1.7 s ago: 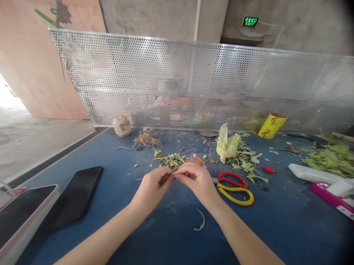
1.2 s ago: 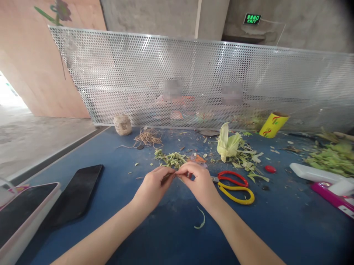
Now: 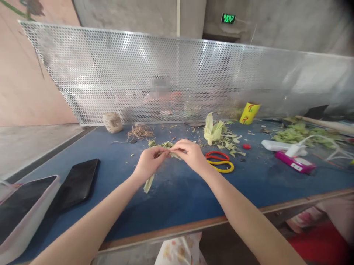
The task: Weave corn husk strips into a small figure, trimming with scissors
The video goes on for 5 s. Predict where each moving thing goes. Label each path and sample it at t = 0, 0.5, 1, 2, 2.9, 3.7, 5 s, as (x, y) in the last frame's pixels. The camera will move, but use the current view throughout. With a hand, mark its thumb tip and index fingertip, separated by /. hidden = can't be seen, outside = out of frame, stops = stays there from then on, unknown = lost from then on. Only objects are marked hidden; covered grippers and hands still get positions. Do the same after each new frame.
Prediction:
small tied bundle of corn husk strips: (158, 163) (157, 161) (157, 167) (159, 173) (157, 168) (157, 167) (159, 172)
left hand: (169, 153)/(170, 157) (167, 155)/(170, 157) (168, 151)/(169, 159) (168, 150)/(171, 151) (161, 147)/(160, 151) (162, 146)/(162, 151) (174, 156)/(172, 162)
right hand: (173, 151)/(169, 153) (171, 154)/(170, 155) (172, 151)/(170, 152) (174, 152)/(172, 157) (173, 155)/(168, 157) (168, 162)/(167, 146) (178, 154)/(174, 154)

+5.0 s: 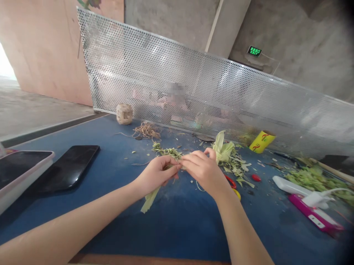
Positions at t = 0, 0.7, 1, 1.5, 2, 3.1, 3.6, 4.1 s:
small tied bundle of corn husk strips: (160, 180) (162, 179) (165, 177) (164, 179) (162, 179) (170, 159) (166, 170) (169, 168)
left hand: (182, 166)/(177, 172) (183, 166)/(179, 172) (184, 165)/(179, 171) (184, 163)/(177, 171) (180, 160)/(176, 163) (175, 162)/(175, 166) (181, 160)/(180, 159) (178, 163)/(181, 154)
right hand: (185, 165)/(181, 163) (184, 165)/(184, 169) (187, 164)/(187, 171) (187, 162)/(181, 157) (179, 171)/(174, 169) (181, 163)/(177, 155) (183, 159)/(180, 161) (185, 157)/(181, 160)

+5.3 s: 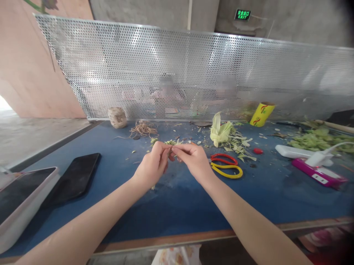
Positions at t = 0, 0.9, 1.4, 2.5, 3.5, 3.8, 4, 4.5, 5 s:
small tied bundle of corn husk strips: (165, 157) (168, 155) (167, 157) (162, 161) (161, 164) (162, 165) (164, 162) (166, 159) (167, 157)
right hand: (173, 150)/(168, 151) (176, 146)/(175, 147) (177, 148)/(177, 148) (178, 153)/(176, 157) (177, 145)/(173, 145) (174, 149)/(173, 145) (175, 148)/(177, 148) (177, 146)/(182, 145) (179, 146)/(184, 145)

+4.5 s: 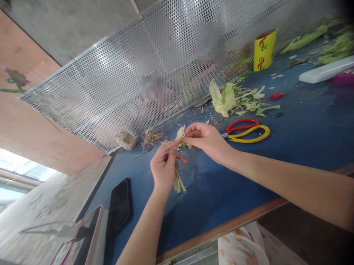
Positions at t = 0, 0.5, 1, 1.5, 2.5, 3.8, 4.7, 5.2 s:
small tied bundle of corn husk strips: (178, 158) (178, 156) (176, 155) (174, 158) (178, 162) (177, 164) (186, 158) (186, 157)
left hand: (177, 146)/(179, 143) (180, 146)/(179, 146) (176, 144)/(177, 141) (178, 149)/(178, 145) (186, 150)/(182, 143) (185, 153)/(188, 148) (180, 149)/(162, 132) (177, 148)/(161, 133)
right hand: (181, 140)/(187, 136) (183, 139)/(188, 135) (182, 142)/(186, 137) (180, 149)/(183, 143) (182, 144)/(186, 138) (192, 148)/(189, 143) (188, 145)/(184, 139) (190, 142)/(186, 140)

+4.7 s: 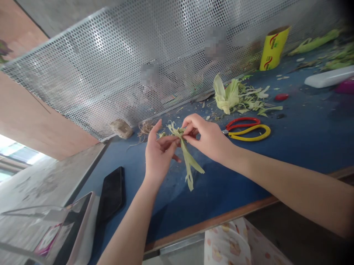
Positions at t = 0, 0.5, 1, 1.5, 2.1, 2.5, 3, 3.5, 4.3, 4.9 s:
small tied bundle of corn husk strips: (185, 151) (184, 149) (180, 147) (179, 147) (180, 152) (182, 148) (190, 151) (194, 154) (191, 156) (189, 154)
left hand: (180, 141)/(161, 122) (176, 140)/(160, 123) (170, 138)/(160, 130) (177, 137)/(177, 135) (178, 139)/(179, 143) (177, 138)/(179, 140) (181, 143)/(179, 142) (185, 150)/(176, 126) (177, 149)/(172, 127) (181, 155)/(188, 142)
right hand: (188, 137)/(185, 131) (190, 135)/(186, 133) (190, 135)/(191, 132) (184, 135)/(188, 130) (181, 141)/(177, 146) (181, 132)/(182, 133) (181, 140)/(185, 138) (183, 148)/(180, 140) (181, 142)/(183, 144) (182, 141)/(184, 138)

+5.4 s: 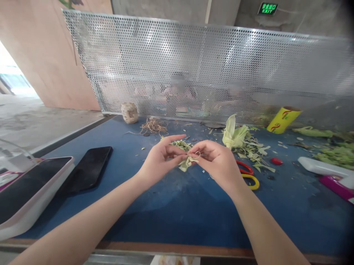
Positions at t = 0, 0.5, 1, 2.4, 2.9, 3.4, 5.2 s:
left hand: (188, 157)/(185, 138) (185, 159)/(186, 143) (187, 156)/(186, 142) (187, 160)/(186, 140) (185, 159)/(192, 143) (184, 158)/(182, 129) (193, 163)/(191, 164)
right hand: (192, 156)/(191, 155) (197, 161)/(187, 157) (197, 156)/(188, 156) (192, 160)/(195, 149) (194, 156)/(199, 145) (195, 157)/(197, 146) (189, 154)/(190, 155)

